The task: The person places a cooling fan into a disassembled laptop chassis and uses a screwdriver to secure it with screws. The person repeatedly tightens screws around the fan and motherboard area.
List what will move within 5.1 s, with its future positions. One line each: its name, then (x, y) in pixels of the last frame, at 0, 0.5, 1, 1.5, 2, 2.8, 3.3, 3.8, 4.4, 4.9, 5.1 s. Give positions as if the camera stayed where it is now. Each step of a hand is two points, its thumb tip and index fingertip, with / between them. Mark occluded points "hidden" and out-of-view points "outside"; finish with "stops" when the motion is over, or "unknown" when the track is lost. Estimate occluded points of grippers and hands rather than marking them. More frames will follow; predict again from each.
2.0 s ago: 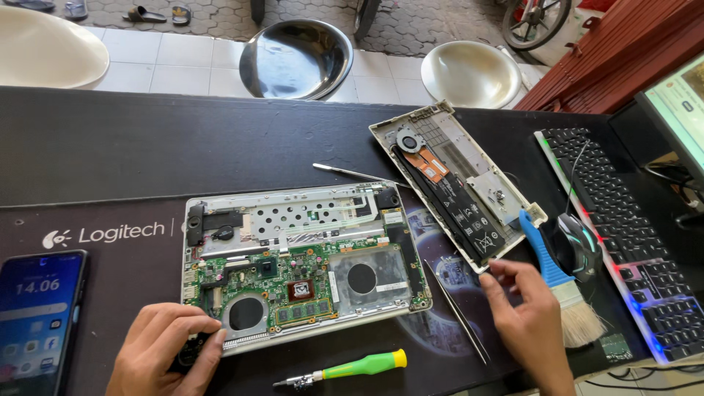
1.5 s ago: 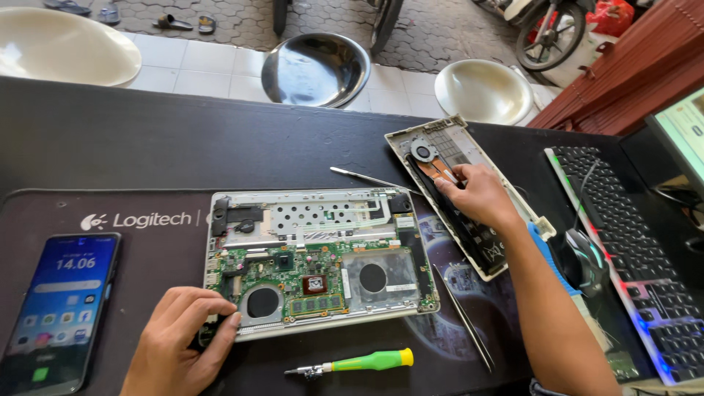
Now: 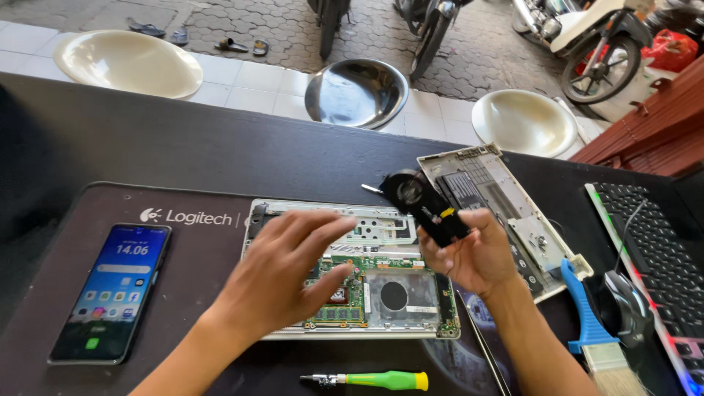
black cooling fan with copper heatsink: (425, 207) (374, 250) (354, 247) (353, 254) (321, 292) (300, 297) (300, 298) (297, 299) (297, 298) (302, 297) (305, 299)
left hand: (344, 270)/(350, 231) (347, 270)/(349, 224) (337, 265)/(332, 225) (304, 272)/(295, 215) (266, 323)/(261, 302) (246, 303)/(243, 308) (247, 304)/(242, 310) (249, 304)/(244, 311) (248, 306)/(245, 311) (259, 304)/(261, 295) (277, 317)/(278, 286)
right hand: (466, 213)/(437, 223) (422, 243)/(412, 266) (378, 291)/(383, 233) (375, 284)/(379, 244) (352, 317)/(347, 276) (332, 322)/(327, 279) (332, 325)/(327, 280) (332, 324)/(326, 280) (334, 322)/(325, 273) (367, 305)/(357, 275) (359, 315)/(352, 283)

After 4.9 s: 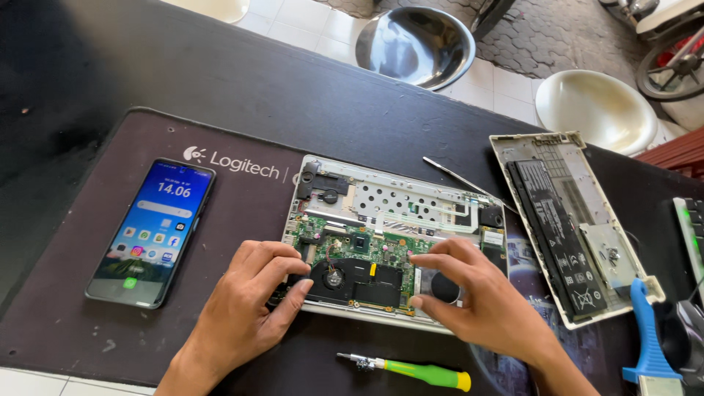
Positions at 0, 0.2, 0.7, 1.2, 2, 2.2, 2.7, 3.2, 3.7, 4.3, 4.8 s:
green and yellow screwdriver: (407, 370) (407, 370) (407, 370) (407, 370) (407, 370) (407, 370) (403, 368) (433, 302) (464, 262) (477, 251) (473, 251)
left hand: (308, 282)/(310, 273) (322, 296)/(328, 265) (331, 307)/(342, 265) (328, 306)/(338, 270) (313, 303)/(319, 264) (318, 293)/(309, 282) (296, 285)/(294, 288) (349, 289)/(354, 266) (431, 253)/(451, 238) (418, 236)/(439, 223) (416, 241)/(438, 225)
right hand: (420, 300)/(414, 266) (409, 309)/(406, 273) (420, 302)/(417, 270) (426, 297)/(423, 267) (424, 310)/(418, 295) (412, 352)/(417, 344) (423, 383)/(426, 355) (438, 315)/(449, 316) (468, 271)/(467, 266) (467, 263)/(483, 253) (461, 263)/(478, 256)

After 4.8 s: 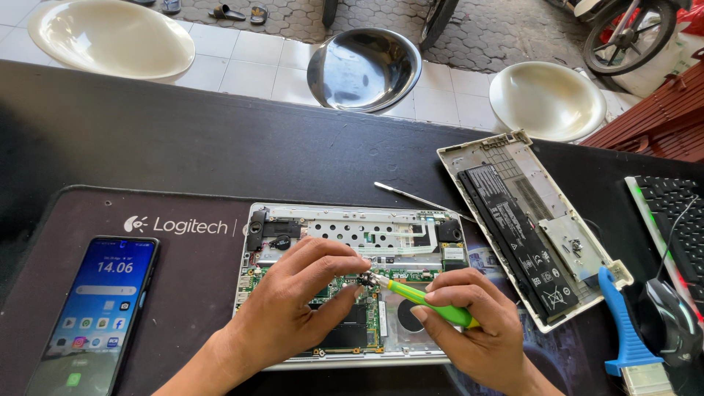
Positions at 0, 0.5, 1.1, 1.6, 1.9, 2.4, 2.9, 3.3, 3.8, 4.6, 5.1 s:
green and yellow screwdriver: (411, 294) (400, 300) (386, 303) (396, 294) (394, 293) (394, 291) (402, 297) (425, 295) (343, 342) (350, 328) (277, 338)
left hand: (355, 291)/(373, 273) (376, 287)/(377, 276) (373, 291)/(360, 284) (313, 241)/(312, 251) (323, 248)/(330, 250) (321, 247)/(333, 249) (329, 248)/(337, 249) (318, 280)/(318, 281) (242, 364)/(246, 366) (268, 355)/(257, 343) (240, 353)/(238, 360)
right hand: (405, 306)/(418, 298) (392, 307)/(403, 306) (381, 309)/(389, 313) (426, 291)/(410, 283) (425, 292)/(407, 286) (426, 297)/(409, 287) (422, 308)/(414, 298) (456, 304)/(470, 281) (367, 323)/(424, 264) (358, 311)/(399, 260) (282, 331)/(291, 281)

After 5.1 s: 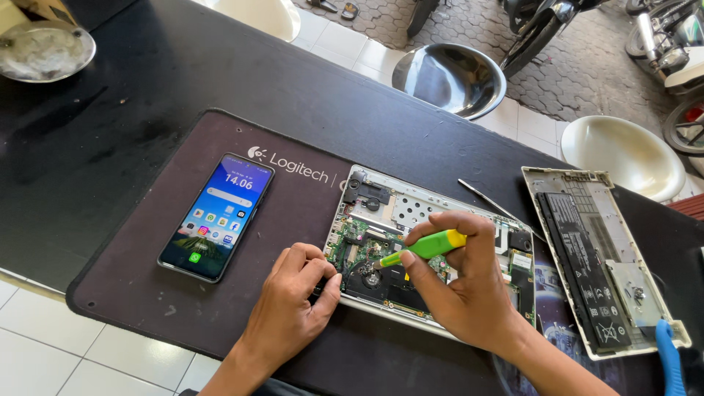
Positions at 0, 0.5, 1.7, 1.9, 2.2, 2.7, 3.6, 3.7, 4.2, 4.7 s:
green and yellow screwdriver: (418, 251) (396, 256) (376, 245) (365, 256) (363, 256) (361, 257) (374, 249) (371, 251) (371, 249) hidden
right hand: (403, 256)/(431, 214) (384, 263)/(403, 223) (365, 254)/(371, 236) (376, 264)/(378, 243) (353, 261)/(372, 243) (376, 266)/(385, 251) (372, 262)/(383, 236) (369, 263)/(382, 247) (367, 261)/(377, 233) (352, 260)/(371, 248)

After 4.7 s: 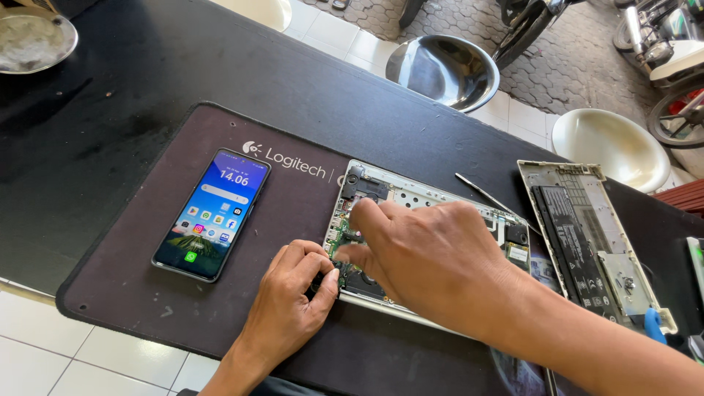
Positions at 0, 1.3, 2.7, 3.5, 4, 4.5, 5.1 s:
green and yellow screwdriver: hidden hidden (530, 279) (535, 258) (536, 253) (521, 257) (517, 256)
left hand: (336, 272)/(331, 278) (339, 272)/(334, 280) (368, 304)/(376, 271) (374, 326)/(357, 277) (319, 293)/(316, 274) (333, 294)/(319, 280) (316, 294)/(320, 286)
right hand: (354, 254)/(372, 242) (376, 262)/(384, 251) (561, 272)/(564, 263) (577, 252)/(575, 250) (576, 249)/(571, 245) (563, 251)/(557, 250) (557, 254)/(554, 250)

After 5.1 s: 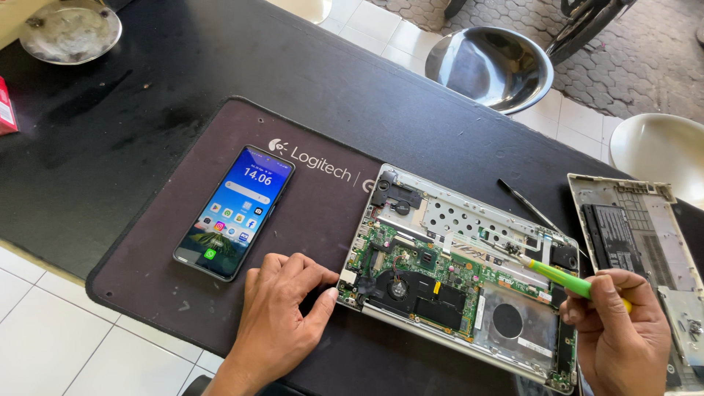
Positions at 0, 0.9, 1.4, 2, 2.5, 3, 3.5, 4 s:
green and yellow screwdriver: (559, 277) (534, 275) (518, 278) (510, 282) (518, 282) (518, 284) (537, 277) (528, 279)
left hand: (333, 296)/(338, 288) (470, 229)/(466, 228) (482, 266)/(498, 254) (480, 267)/(503, 251) (487, 266)/(509, 257) (482, 264)/(489, 263) (456, 220)/(458, 219) (452, 224)/(454, 223)
right hand: (607, 280)/(605, 275) (582, 293)/(589, 277) (572, 289)/(559, 273) (563, 294)/(552, 283) (548, 303)/(551, 294) (548, 304)/(547, 296) (584, 305)/(582, 298) (568, 304)/(567, 297)

